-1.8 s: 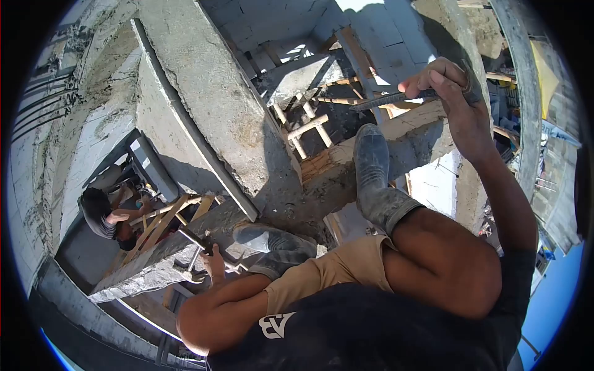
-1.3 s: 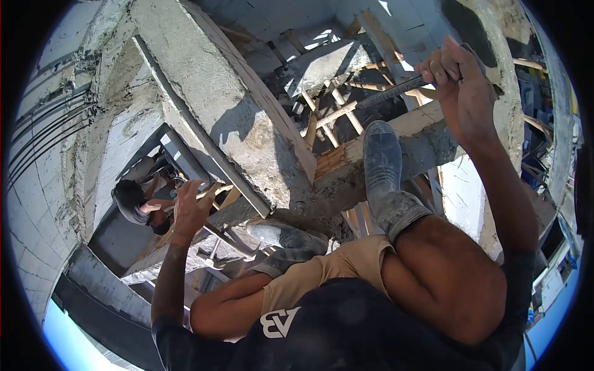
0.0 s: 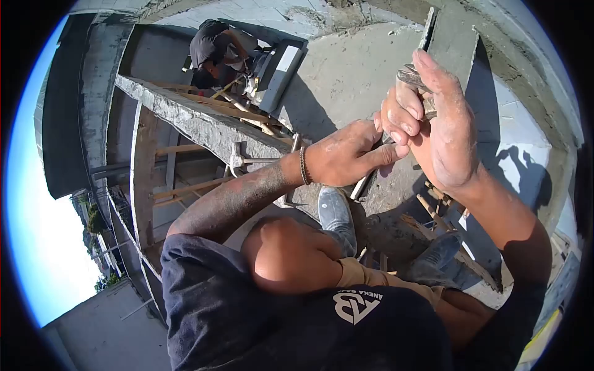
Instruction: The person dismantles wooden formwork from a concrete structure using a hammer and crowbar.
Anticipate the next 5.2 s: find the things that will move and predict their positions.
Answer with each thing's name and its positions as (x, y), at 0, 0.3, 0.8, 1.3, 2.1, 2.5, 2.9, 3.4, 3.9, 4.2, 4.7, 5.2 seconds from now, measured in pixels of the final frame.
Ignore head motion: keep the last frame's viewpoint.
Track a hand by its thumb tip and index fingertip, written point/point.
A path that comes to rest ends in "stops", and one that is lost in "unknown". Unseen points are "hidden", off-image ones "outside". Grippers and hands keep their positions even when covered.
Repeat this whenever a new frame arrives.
blue steel crowbar: (394, 132) (210, 160) (245, 211) (304, 72) (443, 141) (446, 141) (457, 148) (454, 147) (460, 158) (460, 159) (454, 163) (480, 165)
claw hammer with thick pipe handle: (293, 162) (293, 162) (290, 175) (429, 175) (485, 188) (486, 184) (536, 163) (531, 151) (503, 159) (499, 163) (457, 72) (453, 84)
left hand: (395, 156)/(381, 146) (218, 156)/(221, 168) (245, 200)/(251, 209) (319, 69)/(315, 97) (450, 146)/(447, 154) (453, 147)/(450, 156) (468, 154)/(457, 159) (464, 154)/(456, 158) (469, 161)/(462, 164) (466, 164)/(463, 166) (461, 169)/(461, 166) (479, 171)/(478, 167)
right hand: (428, 57)/(421, 114) (287, 153)/(290, 140) (290, 177)/(293, 175) (434, 192)/(442, 184) (480, 203)/(482, 203) (481, 200)/(480, 201) (531, 185)/(537, 169) (527, 179)/(533, 160) (508, 186)/(516, 167) (503, 189)/(510, 172) (449, 83)/(460, 77) (522, 150)/(505, 153)

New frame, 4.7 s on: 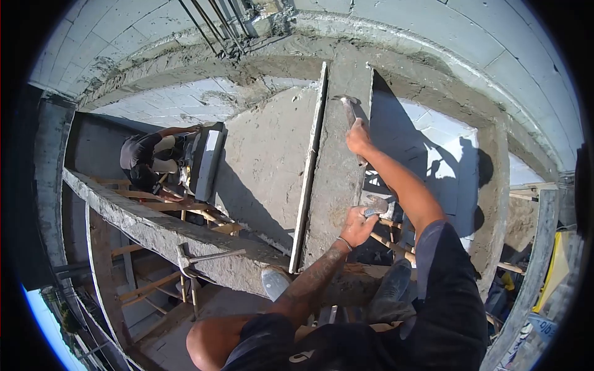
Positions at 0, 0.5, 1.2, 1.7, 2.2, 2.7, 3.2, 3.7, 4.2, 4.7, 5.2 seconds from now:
blue steel crowbar: (368, 212) (391, 206) (393, 218) (368, 229) (350, 239) (400, 217) (404, 215) (401, 208) (390, 211) (399, 202) (375, 217)
claw hammer with thick pipe handle: (353, 121) (351, 136) stops
left hand: (375, 216)/(376, 212) (395, 208)/(394, 205) (365, 271)/(347, 250) (369, 261)/(348, 242) (367, 254)/(345, 235) (370, 250)/(353, 231) (365, 249)/(352, 231) (366, 248)/(352, 231) (368, 248)/(353, 231) (369, 247)/(354, 230) (363, 251)/(346, 245)
right hand: (348, 134)/(359, 123) (427, 175)/(410, 186) (411, 214)/(405, 225) (345, 238)/(351, 239) (309, 265)/(317, 263) (414, 207)/(407, 207) (432, 209)/(426, 210) (422, 204)/(433, 199) (410, 215)/(405, 214) (423, 200)/(415, 198) (384, 209)/(383, 207)

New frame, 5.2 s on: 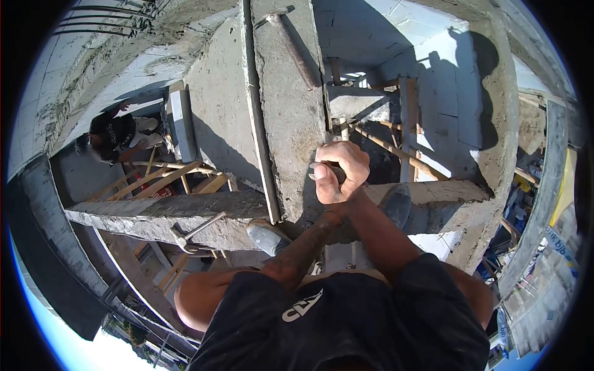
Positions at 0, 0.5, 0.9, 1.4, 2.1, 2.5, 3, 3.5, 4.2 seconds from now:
blue steel crowbar: (327, 167) (383, 130) (340, 142) (366, 138) (358, 106) (347, 145) (385, 91) (368, 164) (367, 177)
left hand: (349, 180)/(328, 176) (356, 178)/(333, 161) (347, 181)/(329, 163) (341, 176)/(332, 163) (334, 174)/(330, 160) (330, 169)/(326, 158) (393, 133)/(392, 127) (285, 100)/(256, 101) (301, 104)/(265, 99)
right hand: (337, 154)/(338, 148) (437, 122)/(423, 118) (347, 135)/(348, 134) (358, 128)/(357, 130) (346, 100)/(350, 111) (331, 130)/(339, 145) (382, 105)/(377, 105) (357, 167)/(364, 167) (356, 177)/(363, 178)

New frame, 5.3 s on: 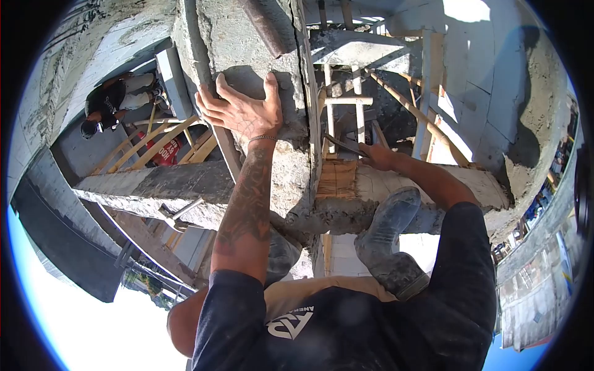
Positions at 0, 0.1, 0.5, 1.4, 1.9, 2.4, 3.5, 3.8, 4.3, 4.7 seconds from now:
blue steel crowbar: (367, 155) (366, 157) (379, 146) (368, 146) (378, 154) (387, 145) (405, 141) (404, 161) (414, 168) (402, 159)
right hand: (361, 162)/(362, 152) (362, 165)/(361, 154) (367, 151)/(377, 149) (354, 151)/(365, 145) (364, 159)/(377, 158) (375, 147)/(396, 150) (387, 152)/(410, 147) (388, 162)/(410, 160) (406, 171)/(427, 170) (393, 168)/(416, 161)

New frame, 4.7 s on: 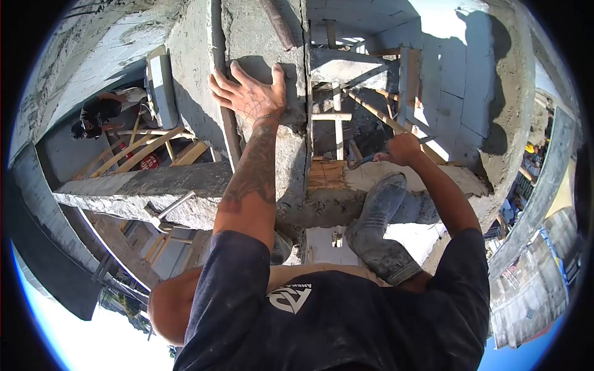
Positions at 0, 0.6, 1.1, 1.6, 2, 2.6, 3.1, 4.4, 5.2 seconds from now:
blue steel crowbar: (385, 153) (393, 141) (441, 138) (399, 129) (274, 87) (290, 71) (295, 79) (269, 102) (269, 102)
red-handled cutting pincers: hidden hidden hidden hidden hidden (262, 302) (299, 289) (173, 109) (453, 159)
left hand: (277, 69)/(231, 65) (278, 65)/(233, 62) (356, 188)/(363, 183) (355, 203)/(350, 194) (355, 199)/(353, 194) (242, 293)/(251, 296) (296, 280)/(304, 277) unknown
right hand: (378, 160)/(398, 155) (389, 143)/(399, 144) (440, 159)/(449, 169) (404, 155)/(412, 158) (282, 106)/(293, 96) (285, 73)/(301, 57) (287, 74)/(304, 55) (145, 126)/(187, 114) (457, 177)/(459, 167)

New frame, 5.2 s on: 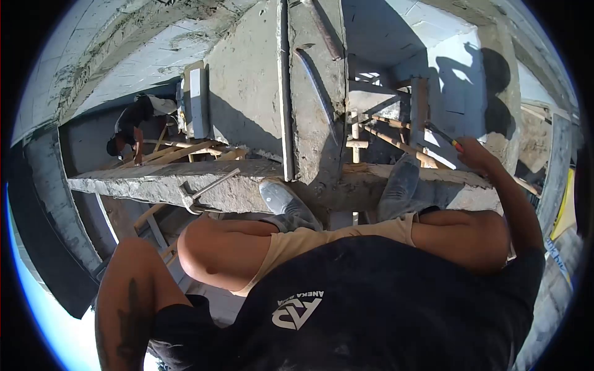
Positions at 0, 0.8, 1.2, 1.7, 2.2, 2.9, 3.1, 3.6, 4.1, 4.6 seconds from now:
red-handled cutting pincers: (455, 144) (411, 184) (399, 189) (401, 194) (402, 191) (396, 209) (385, 210) (389, 204) (404, 210) (422, 162)
right hand: (460, 155)/(459, 148) (424, 192)/(426, 186) (403, 200)/(408, 197) (402, 203)/(408, 198) (402, 202)/(413, 206) (388, 223)/(393, 232) (379, 215)/(378, 222) (383, 213)/(381, 217) (401, 216)/(399, 216) (425, 171)/(421, 175)

